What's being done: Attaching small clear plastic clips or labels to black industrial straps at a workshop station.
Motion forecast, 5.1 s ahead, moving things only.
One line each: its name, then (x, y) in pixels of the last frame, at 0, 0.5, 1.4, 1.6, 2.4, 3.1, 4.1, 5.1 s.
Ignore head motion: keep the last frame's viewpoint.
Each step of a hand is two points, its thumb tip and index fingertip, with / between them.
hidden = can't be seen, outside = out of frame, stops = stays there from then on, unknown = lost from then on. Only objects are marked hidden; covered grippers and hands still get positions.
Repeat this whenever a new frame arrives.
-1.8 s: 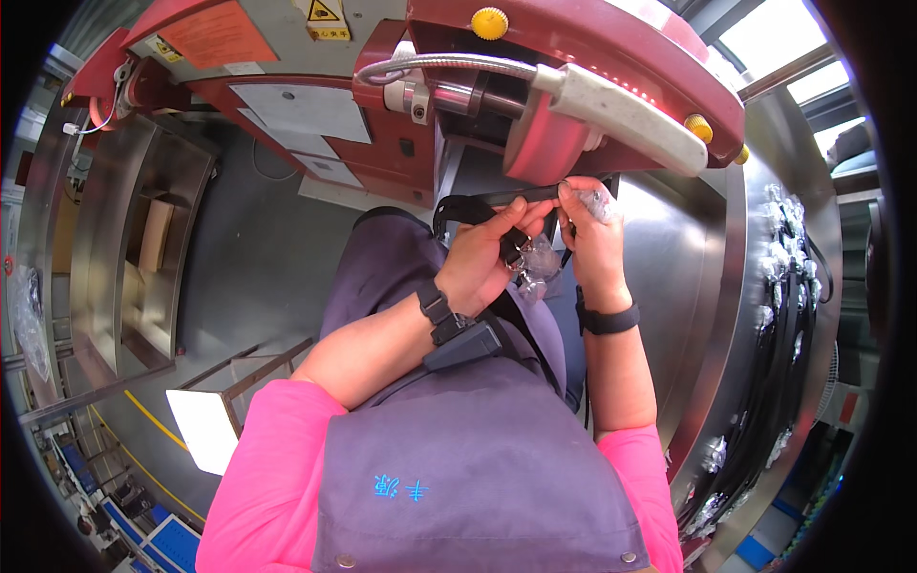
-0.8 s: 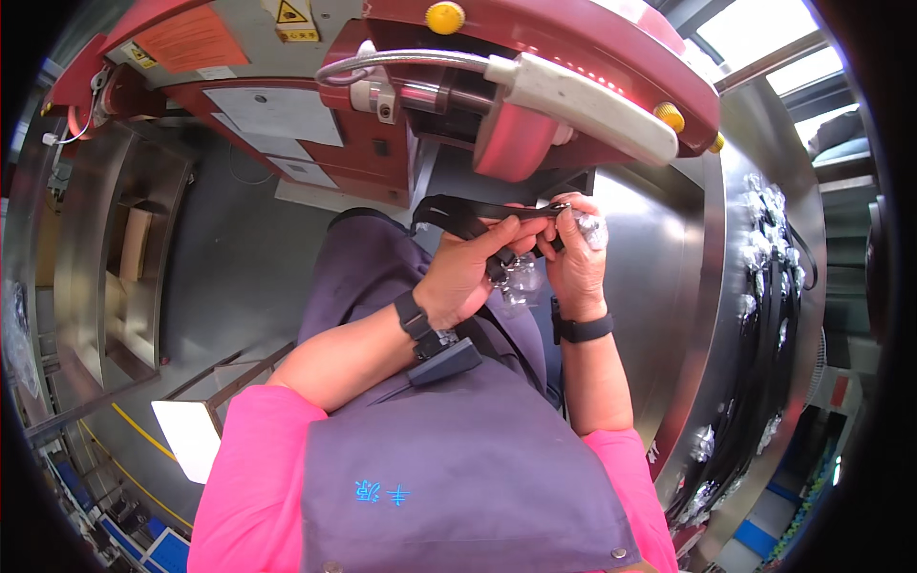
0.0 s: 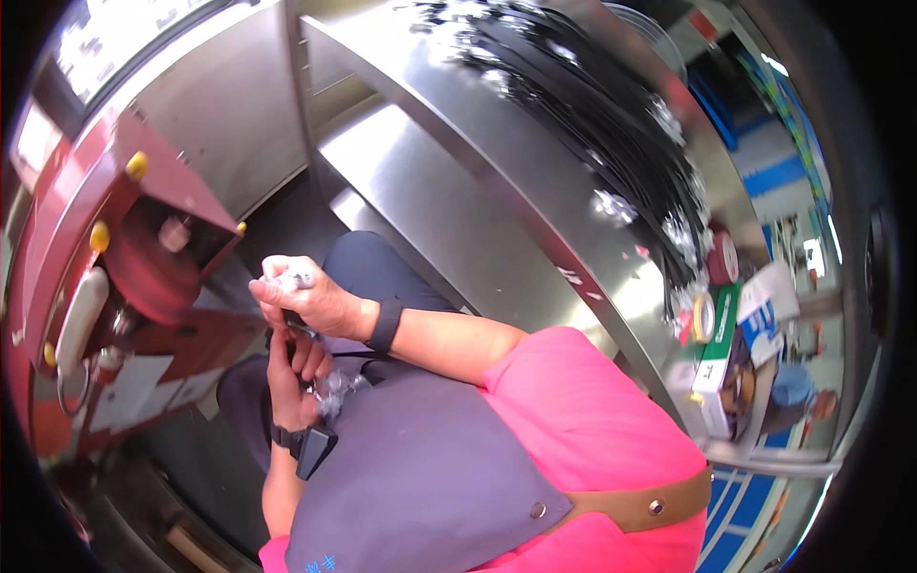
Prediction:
bunch of black straps with plastic-wrapped metal clasps: (298, 329) (267, 350) (231, 327) (224, 316) (215, 312) (214, 310) (238, 323) (216, 308)
left hand: (278, 321)/(294, 339) (233, 330)/(254, 299) (229, 334)/(230, 318) (218, 327)/(223, 310) (212, 317)/(221, 307) (213, 308)/(221, 299) (236, 327)/(238, 314) (217, 310)/(224, 305)
right hand: (255, 282)/(281, 293) (286, 357)/(293, 349) (249, 296)/(250, 291) (239, 283)/(240, 280) (223, 264)/(225, 263) (225, 258)/(226, 256) (263, 298)/(259, 286) (225, 267)/(228, 265)

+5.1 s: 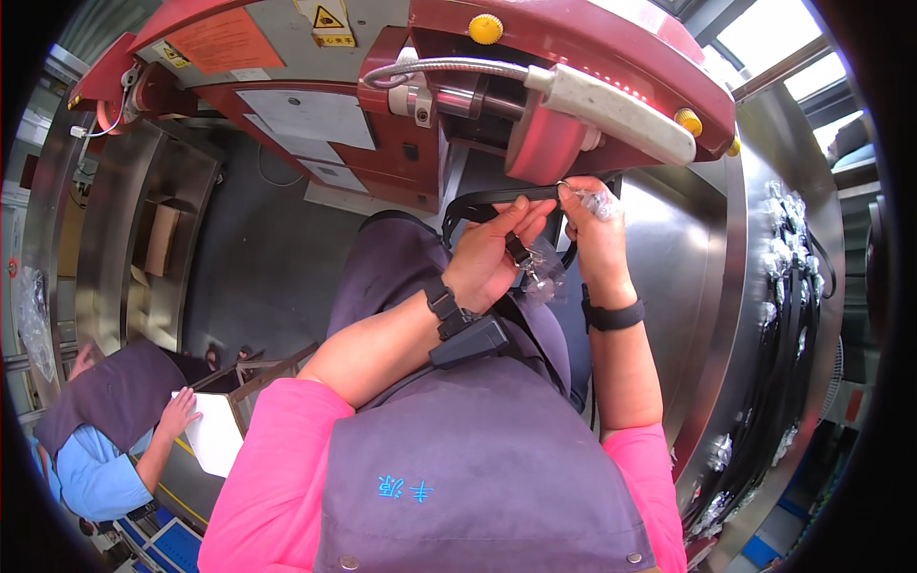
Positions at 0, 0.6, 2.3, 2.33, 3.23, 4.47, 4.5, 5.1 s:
bunch of black straps with plastic-wrapped metal clasps: (519, 195) (518, 194) (520, 255) (522, 252) (522, 221) (520, 197) (520, 197) (530, 196)
left hand: (522, 199)/(532, 204) (523, 197)/(534, 199) (492, 219)/(517, 222) (493, 219)/(517, 220) (516, 223)/(526, 214) (520, 196)/(538, 201) (520, 196)/(538, 201) (538, 197)/(554, 208)
right hand: (562, 187)/(563, 187) (563, 184)/(564, 183) (572, 248)/(563, 242) (563, 253)/(554, 246) (560, 229)/(564, 226) (563, 184)/(562, 186) (563, 184)/(561, 186) (587, 193)/(587, 192)

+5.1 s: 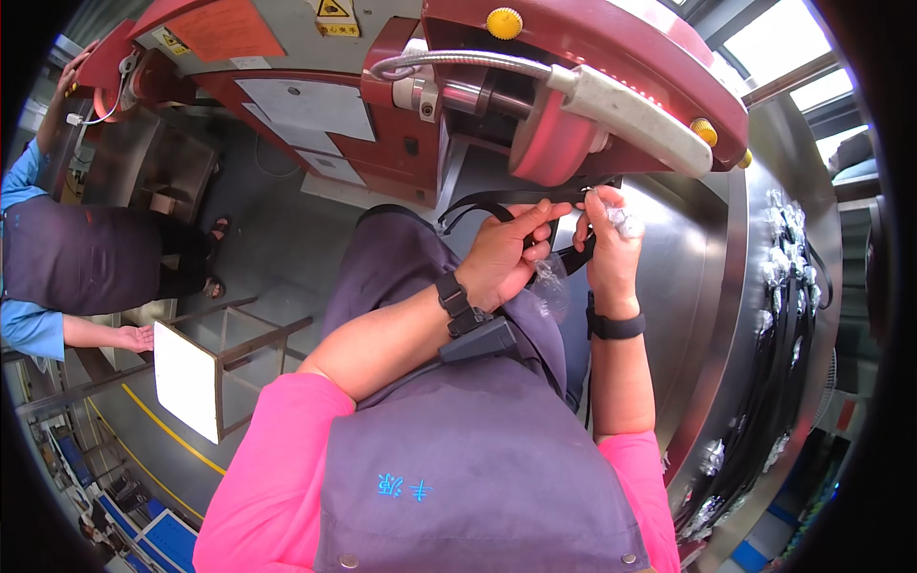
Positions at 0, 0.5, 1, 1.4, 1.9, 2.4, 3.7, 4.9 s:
bunch of black straps with plastic-wrapped metal clasps: (533, 196) (530, 235) (527, 210) (529, 199) (526, 195) (527, 193) (550, 265) (526, 229)
left hand: (541, 197)/(556, 208) (512, 223)/(523, 227) (521, 212)/(538, 221) (523, 205)/(532, 212) (522, 197)/(539, 203) (532, 197)/(548, 201) (536, 261)/(539, 278) (507, 225)/(517, 214)
right hand: (591, 195)/(591, 194) (548, 255)/(558, 238) (568, 211)/(569, 209) (569, 194)/(567, 193) (567, 187)/(565, 185) (576, 184)/(573, 182) (576, 249)/(581, 252) (544, 238)/(543, 231)

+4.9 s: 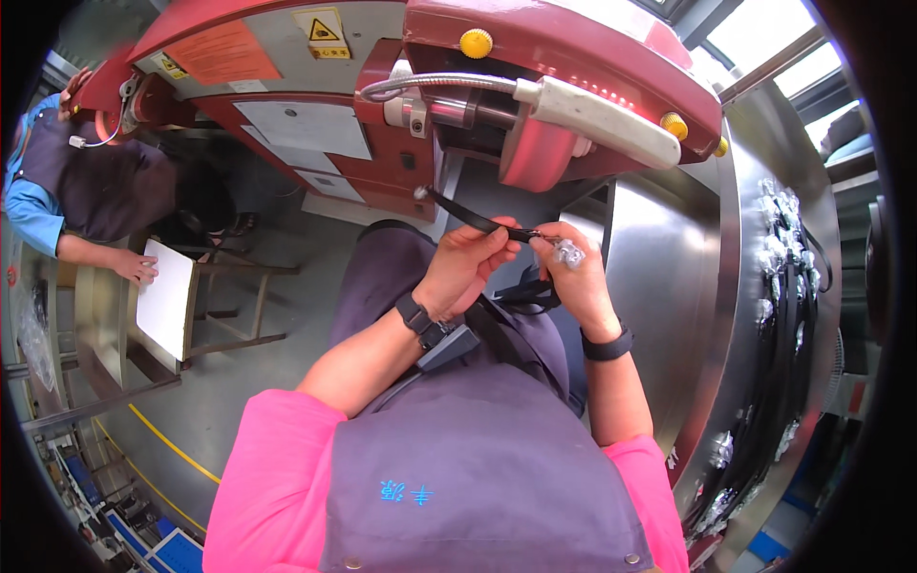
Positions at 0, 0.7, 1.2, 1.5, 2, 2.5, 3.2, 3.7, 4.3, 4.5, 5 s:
bunch of black straps with plastic-wrapped metal clasps: (519, 235) (528, 205) (523, 201) (523, 200) (536, 215) (536, 262) (530, 221) (522, 206) (520, 203) (521, 201) (542, 219)
left hand: (500, 232)/(509, 221) (517, 210)/(534, 210) (515, 207)/(531, 205) (519, 206)/(534, 203) (534, 219)/(547, 214) (512, 240)/(520, 244) (509, 225)/(519, 217) (507, 212)/(519, 213) (505, 211)/(517, 210) (508, 208)/(520, 208) (529, 225)/(543, 215)
right hand: (537, 243)/(535, 236) (558, 198)/(557, 198) (555, 191)/(553, 192) (558, 189)/(557, 189) (572, 214)/(571, 207) (551, 268)/(555, 249) (562, 218)/(564, 217) (556, 196)/(557, 195) (553, 191)/(555, 188) (556, 191)/(557, 188) (586, 216)/(586, 210)

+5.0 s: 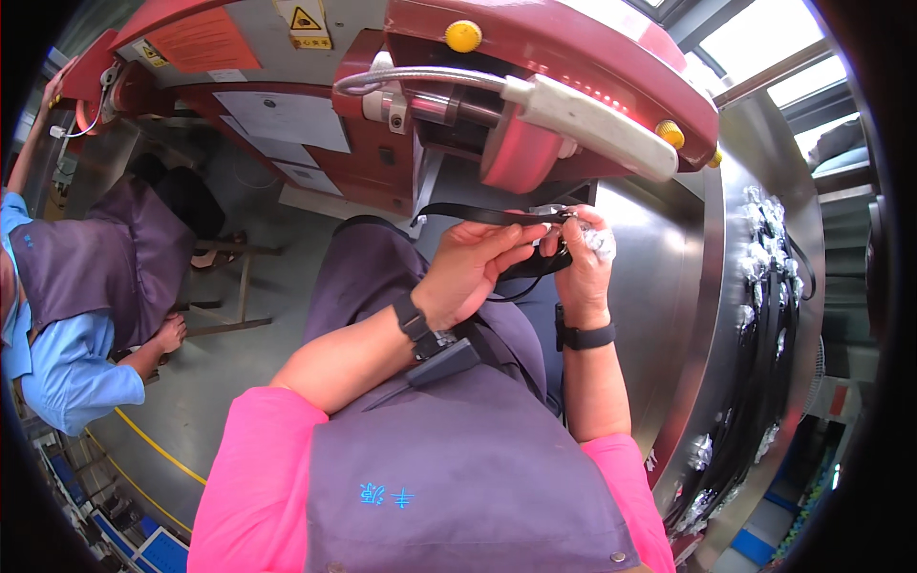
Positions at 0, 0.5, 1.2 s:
bunch of black straps with plastic-wrapped metal clasps: (524, 221) (526, 268) (536, 311)
left hand: (511, 227)/(526, 217) (493, 281)/(508, 239) (525, 337)/(541, 275)
right hand: (569, 219)/(569, 212) (567, 258)/(574, 247) (632, 266)/(626, 257)

